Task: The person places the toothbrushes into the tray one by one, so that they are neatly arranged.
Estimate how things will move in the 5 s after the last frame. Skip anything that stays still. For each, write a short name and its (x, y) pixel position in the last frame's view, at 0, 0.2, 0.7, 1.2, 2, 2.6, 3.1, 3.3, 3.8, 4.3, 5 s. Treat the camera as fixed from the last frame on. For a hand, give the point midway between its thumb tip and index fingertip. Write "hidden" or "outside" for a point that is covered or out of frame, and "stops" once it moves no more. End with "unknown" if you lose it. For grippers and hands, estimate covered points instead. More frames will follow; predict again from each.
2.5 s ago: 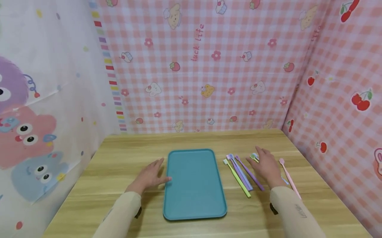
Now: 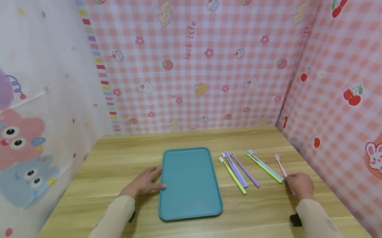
pink toothbrush: (285, 174) (285, 173) (274, 161) (251, 148) (205, 153) (181, 169) (172, 175) stops
right hand: (281, 174) (281, 173) (270, 163) (244, 151) (202, 156) (180, 171) (171, 176) (171, 177) (171, 177) (176, 158) (223, 139)

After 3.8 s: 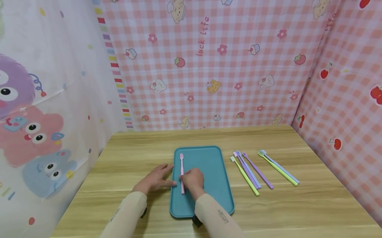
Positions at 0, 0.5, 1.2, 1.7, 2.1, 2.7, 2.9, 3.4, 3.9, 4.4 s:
light blue toothbrush: (281, 167) (281, 167) (281, 167) (281, 167) (281, 167) (279, 168) (279, 168) (279, 164) (263, 151) (232, 151)
right hand: (181, 175) (187, 156) (235, 138) (269, 146) (283, 156) (279, 166) (277, 168) (278, 167) (260, 156) (229, 155)

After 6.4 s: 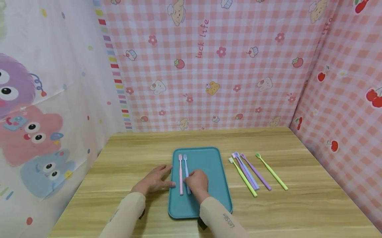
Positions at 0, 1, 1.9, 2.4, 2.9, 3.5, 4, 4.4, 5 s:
lime green toothbrush: (272, 171) (272, 171) (272, 171) (272, 171) (249, 164) (223, 156) (200, 165) (194, 171) (193, 173)
right hand: (186, 177) (221, 153) (269, 165) (269, 171) unknown

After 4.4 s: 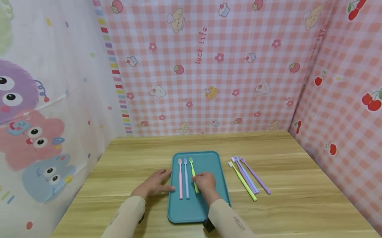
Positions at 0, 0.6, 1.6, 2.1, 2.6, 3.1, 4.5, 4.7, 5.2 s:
purple toothbrush: (255, 176) (255, 176) (255, 176) (255, 176) (254, 174) (257, 171) (213, 164) (209, 167) (198, 174)
right hand: (193, 176) (192, 179) (231, 155) (253, 164) (254, 173) (254, 172) (212, 164) (207, 167) (199, 174)

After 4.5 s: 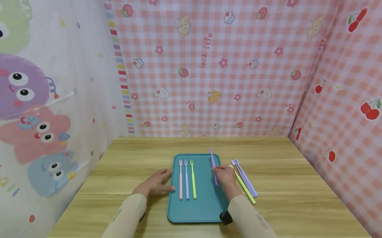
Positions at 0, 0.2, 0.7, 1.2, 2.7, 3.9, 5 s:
purple toothbrush: (214, 166) (209, 169) (199, 176) (199, 178) stops
light blue toothbrush: (247, 178) (247, 178) (247, 178) (247, 178) hidden (246, 177) (242, 164)
right hand: (212, 167) (208, 169) (199, 176) (198, 179) (223, 158) (245, 177) (240, 166)

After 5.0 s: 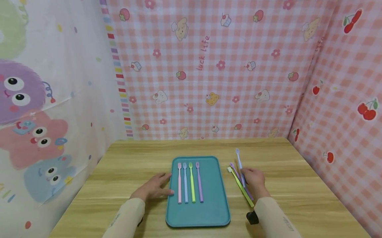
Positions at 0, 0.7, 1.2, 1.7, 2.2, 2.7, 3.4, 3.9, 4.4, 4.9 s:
light blue toothbrush: (241, 167) (220, 168) (210, 174) (206, 179) stops
right hand: (239, 168) (219, 168) (209, 173) (205, 179) (206, 180) (207, 180) (223, 164) (243, 170) (240, 179) (241, 179)

